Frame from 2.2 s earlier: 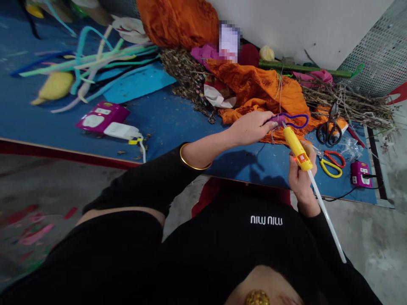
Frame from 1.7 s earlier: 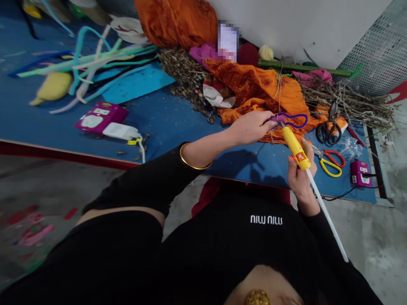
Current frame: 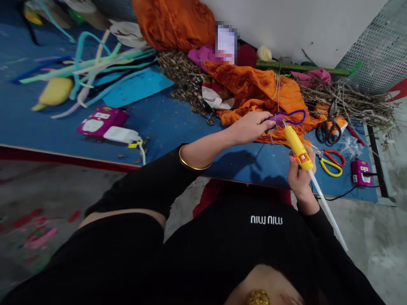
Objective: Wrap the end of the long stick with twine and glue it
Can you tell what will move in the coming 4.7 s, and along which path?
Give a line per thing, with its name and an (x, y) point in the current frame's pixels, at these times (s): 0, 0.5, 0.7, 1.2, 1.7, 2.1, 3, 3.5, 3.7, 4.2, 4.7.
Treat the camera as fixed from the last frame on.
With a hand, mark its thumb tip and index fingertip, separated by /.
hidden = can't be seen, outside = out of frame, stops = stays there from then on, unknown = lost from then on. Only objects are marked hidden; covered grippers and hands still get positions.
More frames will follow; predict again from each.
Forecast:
long wrapped stick with purple loop: (277, 119) (277, 120) (276, 119) (277, 120) (277, 120) (278, 120) (272, 118) (271, 118) (274, 120) (219, 123) (207, 119)
yellow hot glue gun: (298, 149) (295, 149) (294, 149) (297, 150) (296, 149) (301, 148) (363, 139) (358, 138) (356, 141) stops
thin brown twine: (279, 95) (279, 95) (279, 95) (279, 95) (279, 95) (279, 95) (279, 95) (279, 95) (279, 95) (279, 95) (294, 110)
left hand: (276, 123)/(270, 130) (276, 123)/(270, 130) (276, 123)/(271, 130) (275, 124)/(269, 130) (276, 124)/(270, 130) (276, 124)/(270, 131) (270, 122)/(264, 129) (269, 124)/(263, 130) (272, 123)/(265, 130) (290, 104)/(284, 111) (284, 96)/(279, 99)
right hand: (289, 158)/(292, 147) (286, 157)/(293, 142) (286, 158)/(294, 141) (288, 157)/(296, 140) (288, 158)/(298, 140) (291, 157)/(302, 140) (356, 143)/(362, 144) (357, 144)/(360, 147) (357, 148)/(362, 148) (317, 120)/(316, 118) (310, 107)/(298, 118)

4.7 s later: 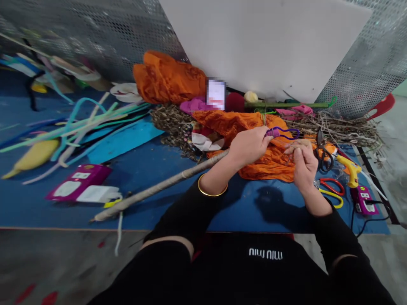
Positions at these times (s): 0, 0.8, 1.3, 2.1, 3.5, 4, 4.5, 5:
long wrapped stick with purple loop: (194, 170) (208, 167) (200, 167) (175, 205) (177, 199) (267, 144) (263, 146) (269, 158)
thin brown twine: (283, 147) (291, 155) (282, 152) (270, 146) (282, 164) (277, 157) (274, 152) (278, 160)
left hand: (271, 136)/(267, 137) (280, 148)/(274, 148) (277, 144)/(271, 147) (285, 187)/(280, 176) (274, 161)/(272, 156) (275, 151)/(263, 155) (277, 148)/(258, 158) (282, 165)/(262, 169)
right hand: (296, 149)/(287, 158) (311, 151)/(303, 169) (298, 156)/(289, 171) (279, 148)/(290, 158) (289, 173)/(288, 181) (283, 179)/(288, 186) (286, 193)/(276, 191) (312, 176)/(299, 192)

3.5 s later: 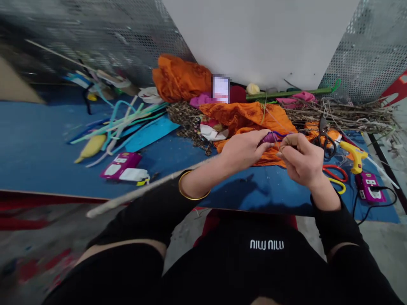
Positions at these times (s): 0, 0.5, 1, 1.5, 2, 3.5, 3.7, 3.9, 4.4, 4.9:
long wrapped stick with purple loop: (181, 174) (258, 126) (253, 126) (261, 140) (260, 141) (177, 189) (168, 184) (168, 182) (134, 187) (116, 199)
thin brown twine: (277, 147) (271, 140) (266, 135) (268, 141) (270, 146) (268, 137) (267, 137) (266, 136) (272, 134) (261, 154)
left hand: (269, 144)/(269, 141) (265, 131)/(256, 137) (265, 127)/(250, 139) (272, 145)/(256, 151) (271, 149)/(258, 153) (275, 184)/(263, 174) (272, 184)/(261, 175) (269, 183)/(261, 171) (258, 158)/(255, 155) (255, 144)/(244, 141)
right hand: (277, 150)/(278, 160) (271, 156)/(280, 166) (271, 167)/(267, 169) (292, 147)/(286, 167) (288, 151)/(286, 172) (266, 135)/(274, 149) (267, 132)/(276, 149) (266, 134)/(274, 153) (261, 160)/(271, 168) (259, 169)/(267, 176)

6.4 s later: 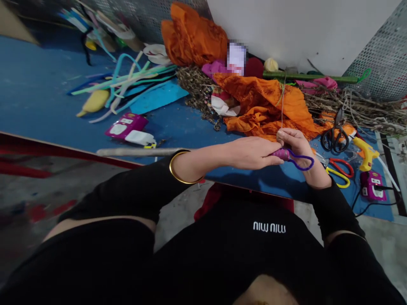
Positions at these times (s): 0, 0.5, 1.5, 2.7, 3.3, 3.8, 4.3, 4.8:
long wrapped stick with purple loop: (178, 151) (182, 150) (107, 182) (270, 125) (169, 160) (194, 149) (163, 143) (151, 154)
thin brown twine: (282, 119) (282, 121) (284, 123) (283, 125) (284, 122) (284, 123) (288, 116) (297, 127)
left hand: (282, 161)/(273, 159) (276, 157)/(273, 152) (271, 134)/(266, 130) (275, 131)/(268, 139) (282, 156)/(279, 154) (279, 166)/(273, 158) (272, 158)/(268, 149) (267, 143)/(268, 134)
right hand: (277, 131)/(282, 144) (278, 134)/(282, 148) (314, 136)/(304, 149) (298, 143)/(297, 158) (292, 123)/(300, 135) (282, 127)/(289, 141) (284, 136)/(283, 146) (278, 149)/(281, 156)

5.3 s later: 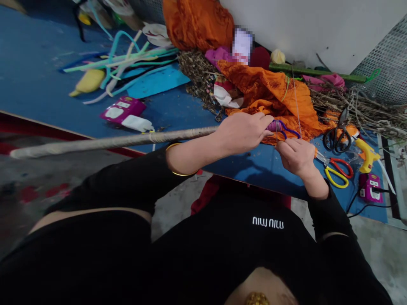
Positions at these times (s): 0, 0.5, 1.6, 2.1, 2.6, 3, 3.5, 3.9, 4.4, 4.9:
long wrapped stick with purple loop: (159, 137) (148, 149) (180, 129) (177, 125) (185, 129) (140, 109) (133, 124) (146, 130) (168, 134) (168, 134)
thin brown twine: (300, 125) (298, 127) (290, 121) (289, 119) (297, 118) (302, 115) (284, 106) (287, 112) (287, 113) (274, 126)
left hand: (269, 132)/(268, 124) (272, 133)/(268, 137) (270, 146)/(272, 142) (271, 158)/(268, 156) (275, 152)/(281, 146) (265, 132)/(268, 126) (266, 123)/(272, 114) (270, 124)/(276, 112) (272, 120)/(273, 105) (260, 111)/(262, 101)
right hand: (277, 145)/(277, 152) (274, 144)/(270, 148) (275, 140)/(278, 147) (272, 137)/(283, 147) (279, 136)/(286, 146) (299, 137)/(303, 147) (294, 132)/(281, 145) (280, 142)/(276, 155) (276, 143)/(271, 152) (276, 139)/(277, 147)

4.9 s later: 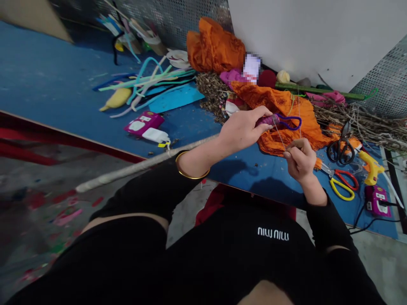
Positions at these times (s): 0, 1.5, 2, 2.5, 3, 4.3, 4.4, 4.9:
long wrapped stick with purple loop: (188, 147) (192, 143) (169, 141) (175, 148) (208, 147) (149, 98) (148, 92) (179, 91)
thin brown twine: (282, 140) (305, 135) (297, 130) (292, 136) (295, 134) (313, 84) (319, 84) (289, 113)
left hand: (268, 126)/(271, 117) (276, 158)/(281, 150) (270, 135)/(272, 128) (278, 143)/(280, 131) (281, 136)/(280, 129) (240, 58)/(232, 53) (252, 53)/(244, 49) (257, 51)/(253, 47)
right hand: (284, 152)/(284, 159) (282, 147)/(285, 156) (286, 148)/(287, 153) (283, 157)/(282, 166) (289, 155)/(282, 162) (387, 80)/(371, 95) outside/(385, 95) (356, 208)/outside

